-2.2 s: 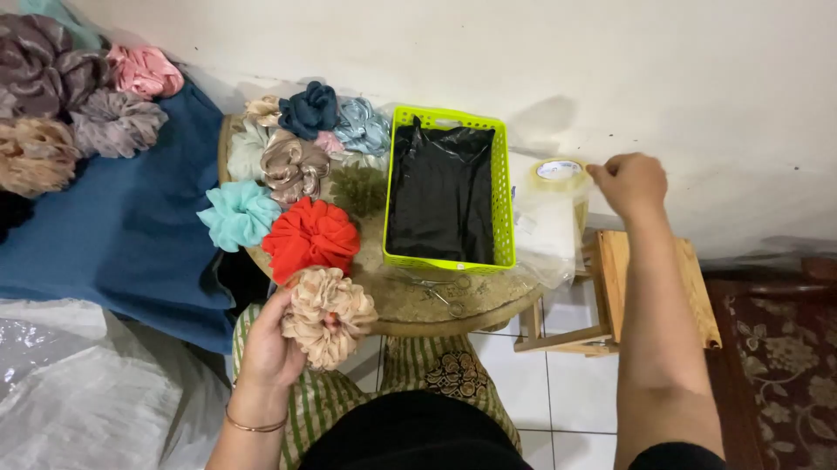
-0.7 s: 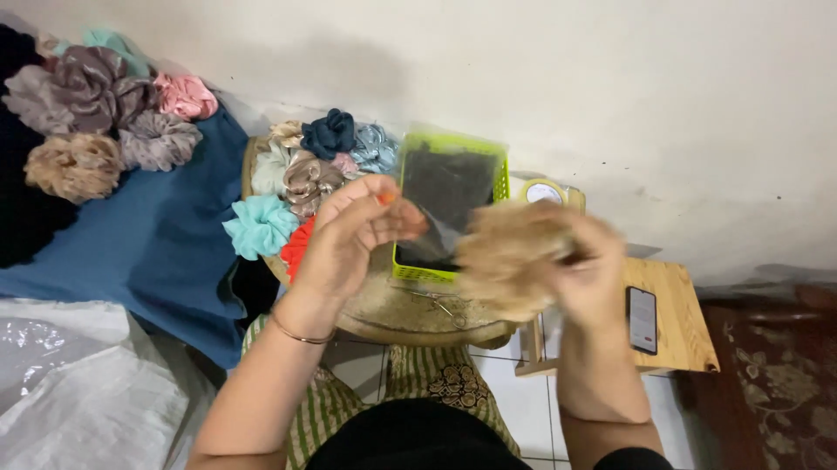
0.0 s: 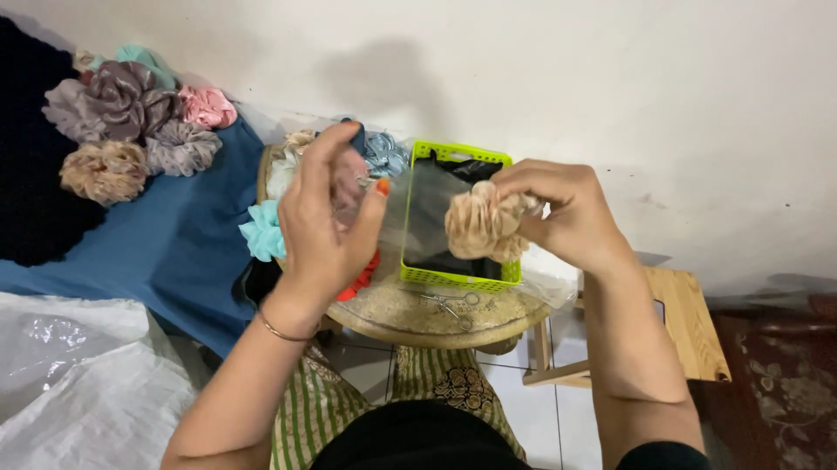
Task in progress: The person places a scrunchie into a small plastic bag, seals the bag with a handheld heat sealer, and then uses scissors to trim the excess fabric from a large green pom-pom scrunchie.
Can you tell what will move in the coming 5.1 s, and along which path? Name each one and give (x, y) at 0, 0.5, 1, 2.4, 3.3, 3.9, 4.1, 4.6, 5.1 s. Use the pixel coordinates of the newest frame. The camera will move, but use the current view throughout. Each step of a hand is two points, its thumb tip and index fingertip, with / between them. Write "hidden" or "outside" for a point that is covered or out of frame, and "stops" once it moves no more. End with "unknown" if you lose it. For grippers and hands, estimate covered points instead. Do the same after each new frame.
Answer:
beige ruffled scrunchie: (488, 223) (484, 221) (552, 156) (476, 197) (458, 247) (454, 238) (442, 253) (419, 266) (426, 243)
small clear plastic bag: (425, 209) (413, 238) (426, 241) (427, 249) (437, 284) (433, 277) (422, 274) (423, 262) (445, 219)
left hand: (379, 182)/(352, 123) (410, 201)/(429, 180) (409, 217)/(423, 211) (442, 248)/(426, 233) (439, 259)/(430, 252) (430, 238)/(423, 243) (435, 242)/(428, 249) (432, 222)/(461, 219) (426, 261)/(429, 197)
right hand: (516, 221)/(488, 194) (500, 215)/(490, 195) (567, 155)/(587, 117) (479, 193)/(515, 188) (497, 240)/(470, 235) (491, 231)/(475, 228) (481, 242)/(459, 249) (455, 279)/(442, 255) (469, 204)/(470, 150)

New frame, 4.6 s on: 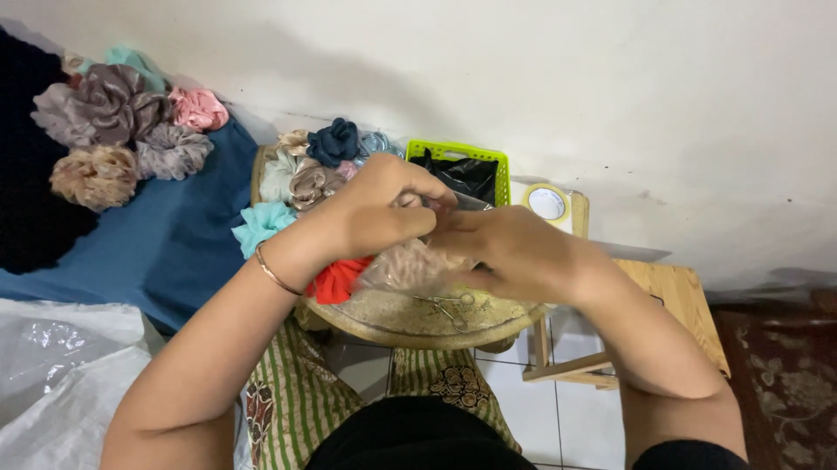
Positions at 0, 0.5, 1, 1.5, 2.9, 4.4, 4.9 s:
beige ruffled scrunchie: (412, 262) (420, 240) (429, 236) (426, 262) (416, 268) (459, 281) (437, 275)
small clear plastic bag: (416, 258) (438, 215) (436, 213) (427, 240) (419, 254) (452, 273) (438, 269)
left hand: (424, 219)/(454, 216) (420, 258)/(423, 194) (423, 233)/(419, 179) (421, 213)/(420, 195) (392, 235)/(401, 204) (414, 264)/(436, 211) (420, 237)/(427, 238)
right hand: (449, 276)/(436, 252) (462, 200)/(462, 145) (438, 251)/(493, 160) (452, 213)/(456, 192) (475, 237)/(479, 219) (506, 233)/(509, 240) (513, 247)/(497, 238)

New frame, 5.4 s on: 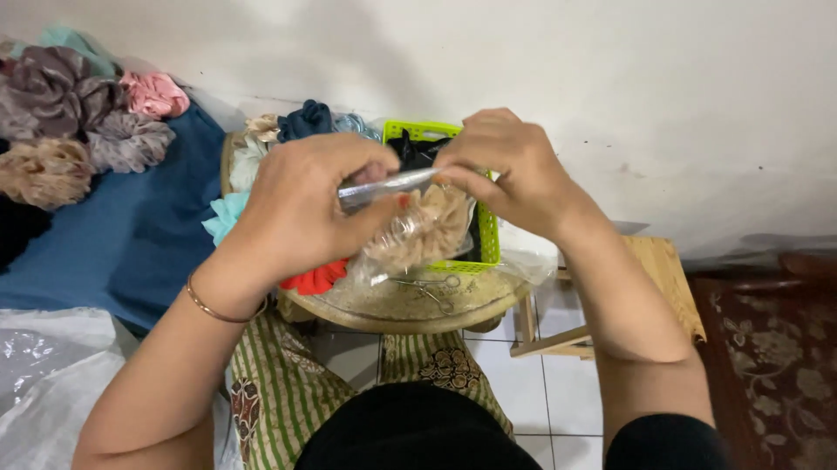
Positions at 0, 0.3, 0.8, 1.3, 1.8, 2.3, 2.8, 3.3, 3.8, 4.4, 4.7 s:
beige ruffled scrunchie: (418, 231) (417, 235) (374, 204) (369, 205) (390, 210) (402, 215) (397, 210) (395, 220) (402, 225) (383, 209) (402, 209)
small clear plastic bag: (411, 228) (413, 232) (376, 193) (373, 192) (393, 202) (402, 209) (397, 206) (391, 215) (402, 222) (385, 201) (400, 198)
small blue and metal stapler-like sealer: hidden hidden hidden (508, 208) (500, 166) (421, 181) (414, 182) (410, 175) (433, 144) (458, 110) (502, 117)
left hand: (389, 199)/(387, 189) (399, 191)/(410, 180) (359, 159)/(363, 162) (353, 152)/(358, 149) (381, 172)/(395, 182) (404, 183)/(401, 188) (404, 178)/(396, 176) (396, 200)/(393, 157) (412, 204)/(393, 182) (367, 157)/(374, 162) (390, 154)/(385, 121)
right hand: (431, 177)/(436, 179) (445, 188)/(446, 180) (500, 207)/(510, 188) (512, 202)/(514, 196) (486, 193)/(492, 109) (435, 193)/(433, 164) (423, 177)/(430, 162) (422, 175)/(437, 170) (411, 173)/(426, 179) (445, 135)/(442, 82) (449, 138)/(464, 116)

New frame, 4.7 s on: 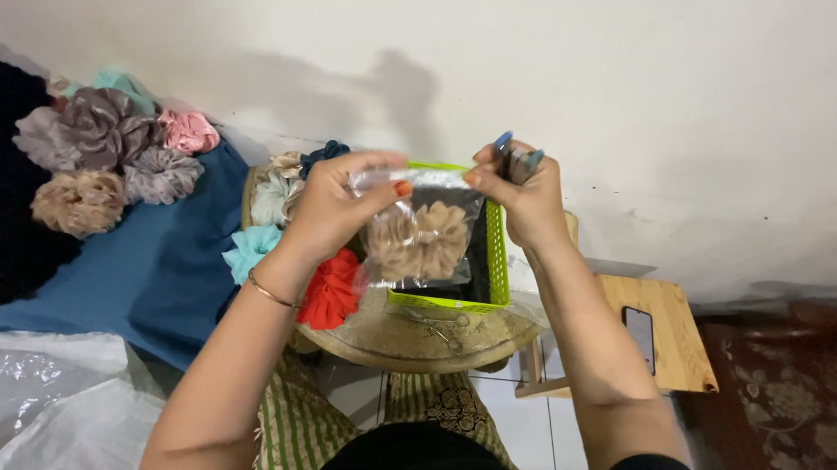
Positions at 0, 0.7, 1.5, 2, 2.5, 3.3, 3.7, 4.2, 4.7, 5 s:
beige ruffled scrunchie: (417, 240) (444, 207) (429, 186) (439, 186) (420, 190) (422, 143) (428, 144) (410, 151) (394, 153) (381, 157)
small clear plastic bag: (416, 230) (444, 211) (431, 176) (438, 179) (417, 177) (426, 130) (428, 127) (409, 138) (393, 138) (381, 145)
small blue and metal stapler-like sealer: (515, 158) (495, 186) (482, 199) (512, 141) (508, 118) (522, 101) (517, 93) (494, 104) (465, 144) (441, 156)
left hand: (408, 189)/(405, 159) (423, 202)/(389, 119) (411, 204)/(379, 147) (404, 155)/(396, 125) (393, 128)/(390, 122) (394, 147)/(385, 106) (385, 158)/(375, 120) (382, 170)/(378, 137) (376, 162)/(367, 146) (375, 159)/(364, 144)
right hand: (464, 175)/(479, 155) (448, 212)/(473, 140) (438, 213)/(473, 152) (464, 143)/(475, 139) (454, 119)/(464, 117) (480, 104)/(489, 77) (476, 94)/(480, 98) (457, 112)/(458, 108) (416, 156)/(432, 131) (391, 182)/(413, 127)

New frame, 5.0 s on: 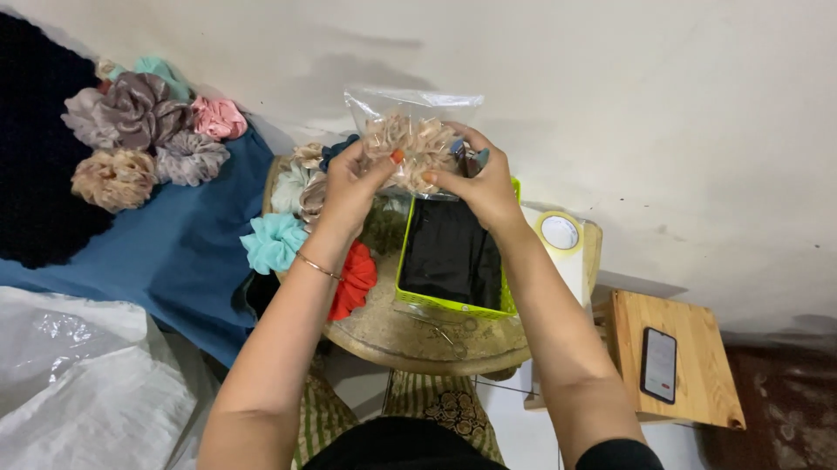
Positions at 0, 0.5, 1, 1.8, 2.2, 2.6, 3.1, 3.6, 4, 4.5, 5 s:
beige ruffled scrunchie: (411, 153) (413, 152) (432, 162) (421, 171) (441, 176) (470, 193) (426, 187) (448, 175) stops
small clear plastic bag: (412, 141) (417, 139) (435, 147) (426, 164) (446, 164) (468, 183) (429, 179) (450, 168) stops
small blue and metal stapler-like sealer: (468, 157) (476, 159) (504, 150) (501, 163) (530, 148) (521, 172) (499, 167) (558, 244) (564, 258) (555, 254) (536, 253)
left hand: (403, 156)/(394, 141) (407, 169)/(386, 137) (419, 184)/(407, 148) (419, 171)/(408, 159) (437, 178)/(426, 154) (427, 167)/(414, 143) (397, 168)/(401, 160) (518, 223)/(535, 232) (539, 266)/(552, 265) (532, 304)/(543, 291) (365, 267)/(373, 254)
right hand: (418, 179)/(443, 127) (428, 171)/(446, 144) (435, 170)/(476, 119) (435, 181)/(466, 130) (482, 142)/(493, 140) (494, 174)/(499, 177) (465, 181)/(477, 167) (546, 272)/(551, 242) (553, 280)/(561, 255) (551, 282)/(560, 254) (493, 246)/(488, 233)

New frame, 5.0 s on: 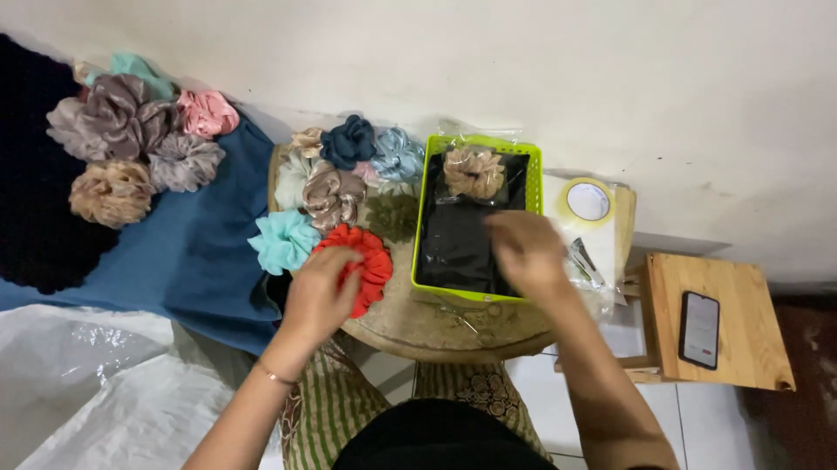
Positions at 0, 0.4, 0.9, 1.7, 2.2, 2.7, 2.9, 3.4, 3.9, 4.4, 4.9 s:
olive green fluffy scrunchie: (391, 215) (377, 207) (415, 243) (331, 265) (385, 320) (381, 308) (383, 319) (350, 316) (317, 265) (396, 303) (405, 310)
metal scissors: (460, 315) (460, 315) (460, 315) (442, 298) (429, 299) (424, 330) (428, 334) (542, 264) (515, 260) (494, 247) (520, 262)
left hand: (356, 275)/(363, 261) (328, 270)/(330, 250) (376, 291)/(338, 216) (313, 268)/(296, 233) (372, 321)/(402, 272) (365, 304)/(376, 285) (380, 305)/(393, 291) (332, 277)/(379, 261) (294, 276)/(307, 244) (389, 320)/(366, 249) (405, 337)/(398, 296)
right hand: (496, 233)/(489, 221) (399, 216)/(399, 223) (446, 234)/(445, 224) (438, 304)/(432, 292) (432, 309)/(421, 296) (436, 332)/(425, 314) (436, 350)/(429, 309) (522, 339)/(497, 273) (468, 292)/(478, 266) (428, 278)/(444, 262) (443, 280)/(468, 271)

